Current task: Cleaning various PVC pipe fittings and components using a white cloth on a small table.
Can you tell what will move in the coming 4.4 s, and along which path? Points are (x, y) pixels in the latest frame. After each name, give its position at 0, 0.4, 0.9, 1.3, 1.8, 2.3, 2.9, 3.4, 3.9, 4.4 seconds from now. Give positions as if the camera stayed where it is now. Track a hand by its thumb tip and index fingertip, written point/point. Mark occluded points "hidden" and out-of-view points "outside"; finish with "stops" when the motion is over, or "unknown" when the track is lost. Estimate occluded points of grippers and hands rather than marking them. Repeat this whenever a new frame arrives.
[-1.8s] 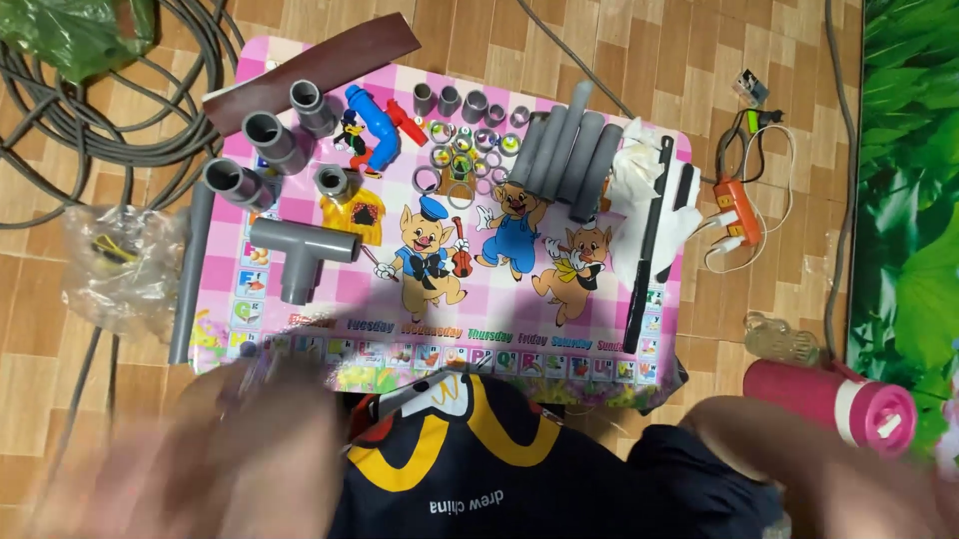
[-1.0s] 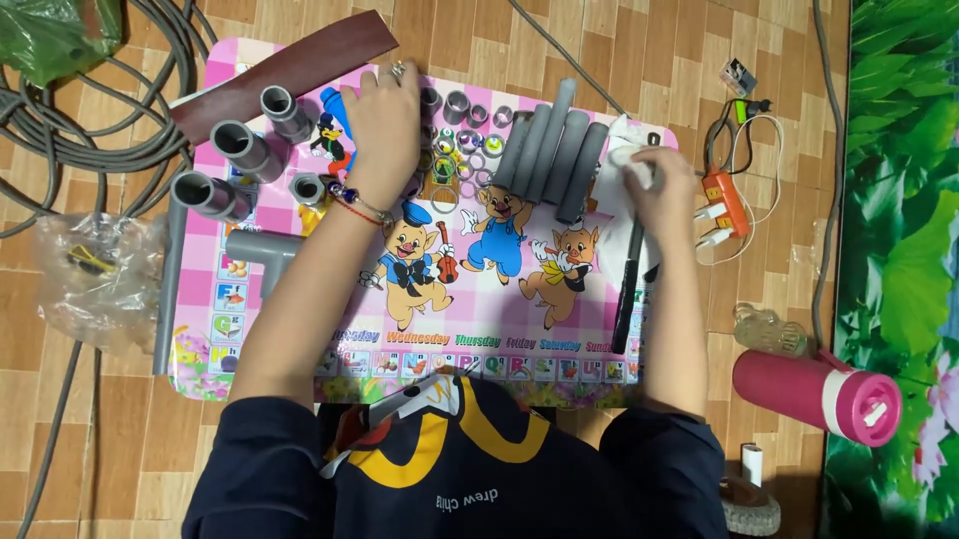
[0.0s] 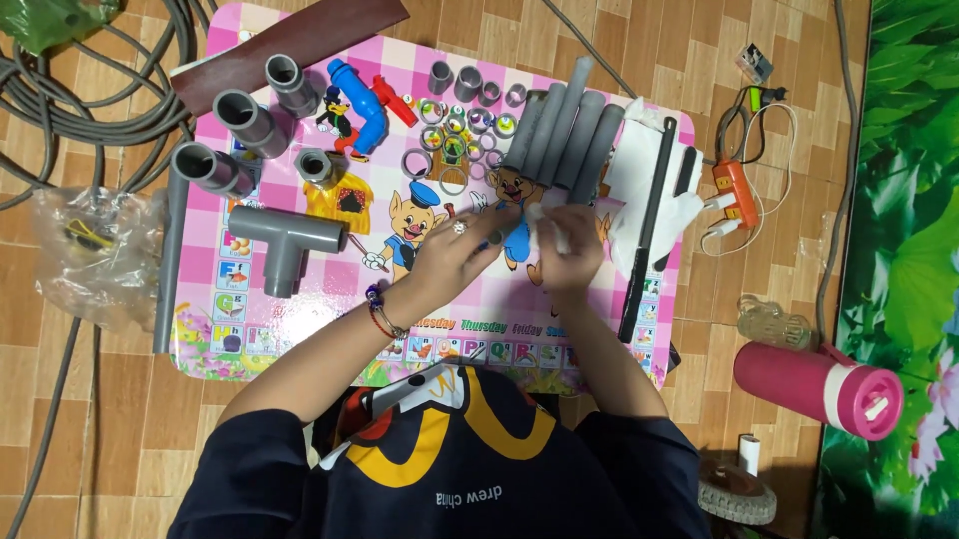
short gray pipe piece: (496, 234) (502, 225) (509, 213) (515, 216) (507, 224) (509, 217) (509, 222) (507, 237) (494, 239) (401, 59)
crumpled white cloth: (545, 225) (549, 239) (540, 224) (521, 243) (523, 244) (526, 251) (527, 253) (538, 234) (526, 249) (538, 222)
left hand: (501, 233)/(509, 217) (505, 236)/(503, 199) (491, 226)/(493, 216) (494, 224)/(494, 214) (486, 217)/(495, 221) (489, 231)/(503, 190) (489, 230)/(503, 209) (500, 251)/(497, 201) (500, 252)/(494, 215) (392, 74)/(408, 27)
right hand: (539, 220)/(540, 218) (541, 221)/(539, 225) (538, 213)/(532, 222) (525, 225)/(518, 236) (521, 231)/(516, 236) (516, 240)/(511, 240) (514, 240)/(507, 239) (548, 225)/(538, 225) (519, 237)/(513, 228) (543, 226)/(540, 213)

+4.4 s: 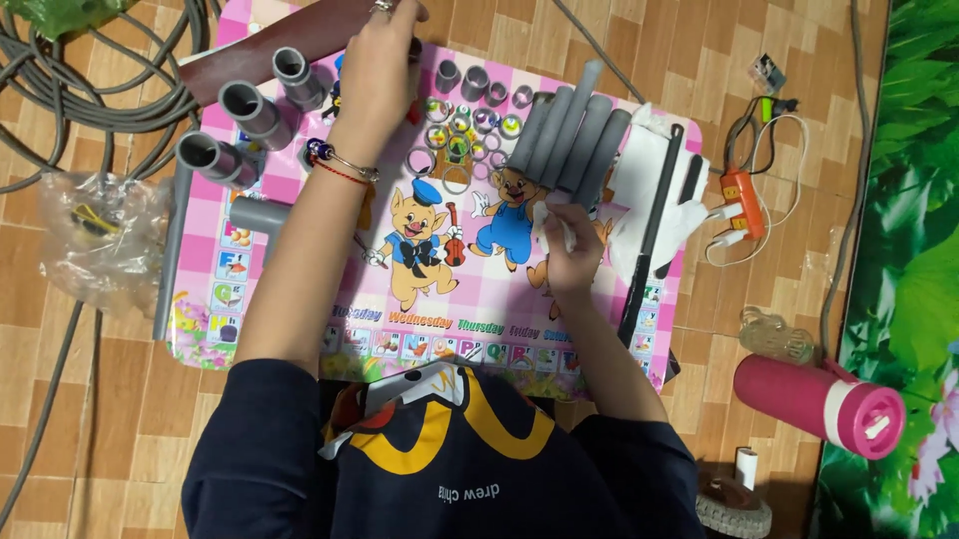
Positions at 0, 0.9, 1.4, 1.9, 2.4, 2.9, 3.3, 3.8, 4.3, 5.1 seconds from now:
short gray pipe piece: (447, 76) (445, 69) (513, 191) (517, 229) (519, 228) (528, 230) (523, 229) hidden hidden (452, 70)
wider short gray pipe piece: (475, 82) (475, 82) (475, 82) (475, 82) (475, 82) (475, 82) (475, 82) (475, 82) (477, 79) (522, 224)
crumpled white cloth: (545, 219) (545, 218) (557, 217) (544, 236) (544, 239) (555, 241) (545, 230) (540, 228) (546, 228) (548, 238)
left hand: (404, 65)/(422, 19) (434, 80)/(438, 43) (514, 206)/(515, 190) (522, 228)/(523, 218) (509, 221)/(508, 226) (520, 228)/(524, 231) (526, 229)/(522, 207) (446, 53)/(449, 51) (460, 62)/(464, 53) (513, 240)/(526, 198)
right hand: (550, 223)/(547, 210) (548, 222)/(545, 209) (558, 213)/(557, 207) (540, 223)/(541, 223) (531, 219)/(533, 230) (557, 222)/(554, 221) (532, 227)/(526, 229) (536, 226)/(531, 219) (538, 219)/(535, 214) (538, 227)/(539, 222)

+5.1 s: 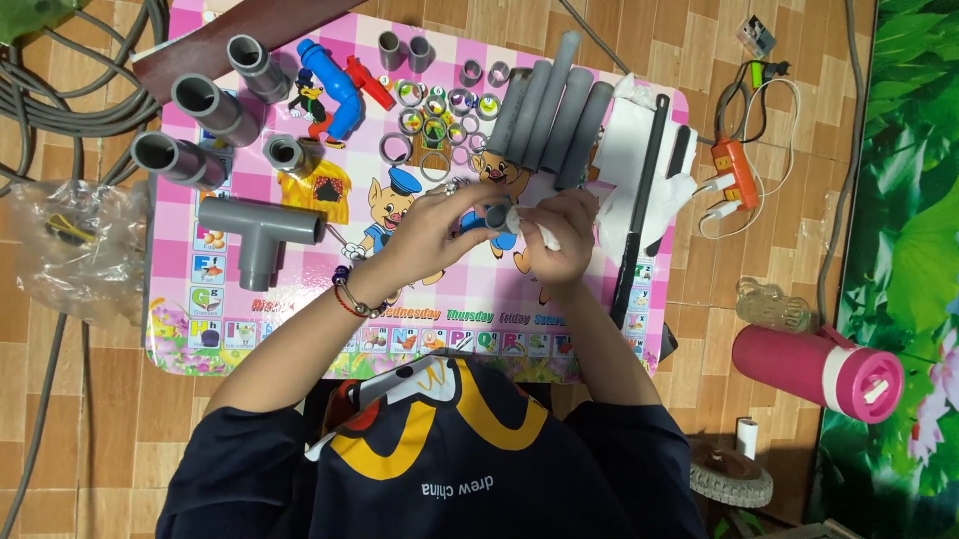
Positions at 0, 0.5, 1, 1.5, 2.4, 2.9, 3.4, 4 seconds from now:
wider short gray pipe piece: (496, 216) (517, 222) (456, 79) hidden hidden (442, 61) stops
small gray pipe stub: (470, 72) (470, 72) (470, 72) (470, 72) (467, 76) (521, 209) (537, 187) hidden
crumpled white cloth: (530, 228) (514, 248) (527, 217) (540, 205) (533, 208) (546, 218) (533, 221) (598, 204)
left hand: (493, 232)/(504, 188) (507, 240)/(508, 204) (459, 92)/(461, 64) (438, 47)/(436, 45) (455, 62)/(456, 54) (517, 221)/(514, 206) (519, 177)/(531, 162) (476, 53)/(469, 52)
right hand: (519, 216)/(520, 211) (511, 228)/(502, 225) (535, 216)/(528, 193) (552, 203)/(542, 194) (545, 202)/(534, 187) (545, 200)/(537, 198) (534, 223)/(537, 213) (593, 192)/(593, 201)

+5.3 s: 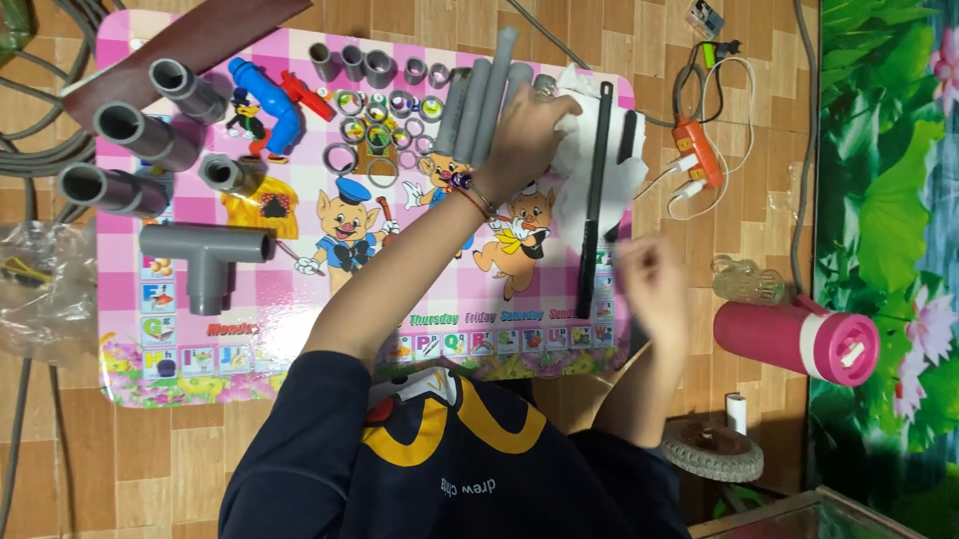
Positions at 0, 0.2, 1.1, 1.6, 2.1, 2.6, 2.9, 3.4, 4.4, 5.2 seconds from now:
white wipe sheet: (598, 180) (598, 180) (599, 181) (542, 248) (507, 240) (488, 220) (481, 186) (479, 176) (437, 209) (444, 178)
long black saw blade with taped handle: (595, 201) (597, 191) (643, 189) (606, 192) (593, 187) stops
left hand: (565, 134)/(580, 113) (592, 129)/(600, 132) (573, 255)/(572, 206) (494, 322)/(488, 281) (456, 325)/(459, 276) (307, 306)/(297, 269) (322, 306)/(315, 271) (319, 305)/(310, 271) (253, 282)/(232, 253) (233, 291)/(213, 261)
right hand: (628, 242)/(624, 252) (578, 274)/(600, 275) (641, 267)/(649, 272) (608, 271)/(614, 271) (501, 267)/(529, 226) (494, 250)/(475, 224) (490, 210)/(474, 191) (475, 190)/(479, 174) (431, 215)/(418, 201) (463, 204)/(443, 188)

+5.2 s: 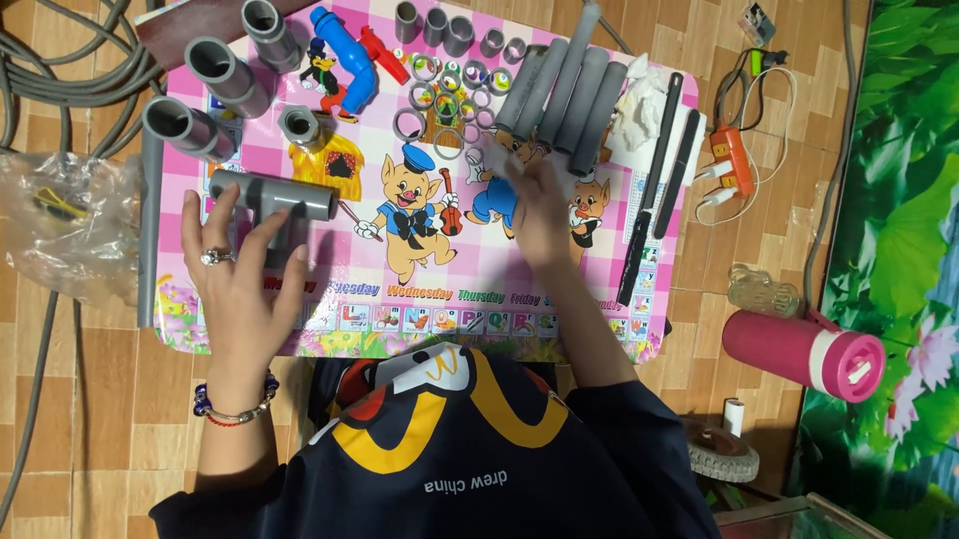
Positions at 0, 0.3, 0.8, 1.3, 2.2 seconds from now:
white wipe sheet: (506, 159) (631, 176) (615, 172) (549, 161) (465, 185)
gray PVC tee fitting: (271, 202) (271, 202) (271, 202) (281, 203) (132, 247)
left hand: (300, 248)/(284, 214) (296, 246)/(278, 214) (294, 242)/(264, 202) (297, 238)/(255, 188) (148, 283)/(86, 227)
right hand: (522, 188)/(506, 168) (634, 217)/(625, 206) (604, 207)/(589, 177) (560, 189)/(547, 171) (494, 218)/(483, 201)

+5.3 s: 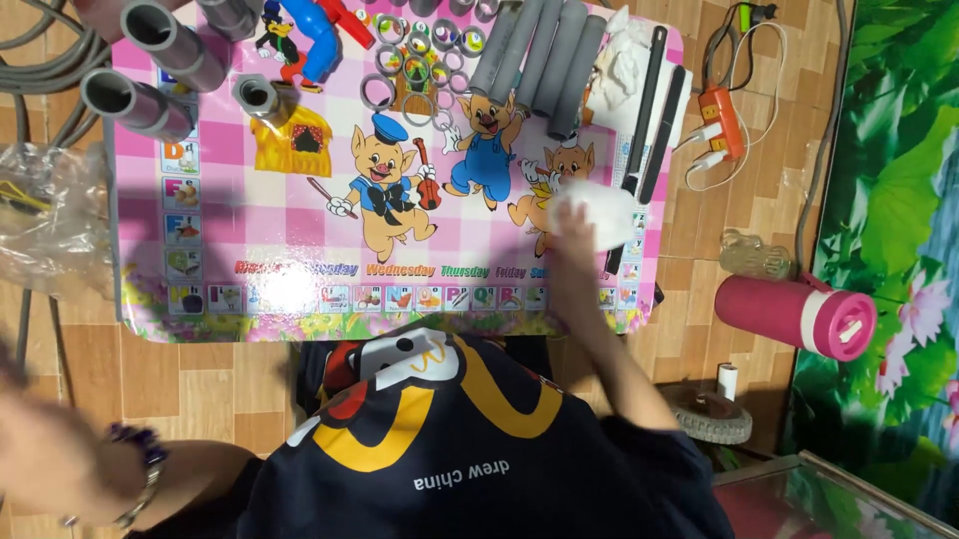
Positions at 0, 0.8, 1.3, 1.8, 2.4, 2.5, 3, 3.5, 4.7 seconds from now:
crumpled white cloth: (622, 66) (622, 66) (622, 66) (622, 66) (622, 66) (622, 66) (622, 66) (624, 81) (690, 109)
white wipe sheet: (598, 214) (410, 264) (343, 216) (543, 163) (695, 124) (683, 136) (671, 160) stops
long black saw blade with taped handle: (637, 150) (637, 150) (637, 150) (637, 150) (702, 192) (752, 161) (645, 172) (643, 182) (643, 182)
left hand: outside/(1, 342) (293, 222)/(273, 167) (297, 231)/(280, 214) outside (668, 113)/(656, 112) (663, 130)/(639, 116) (620, 184)/(627, 146) (537, 235)/(549, 214) (427, 89)/(438, 80)
right hand: (557, 242)/(554, 208) (455, 249)/(431, 237) (488, 210)/(433, 175) (726, 177)/(704, 173) (698, 227)/(695, 228) (722, 229)/(720, 232) (642, 210)/(656, 231) (640, 36)/(630, 18) (709, 110)/(711, 83)

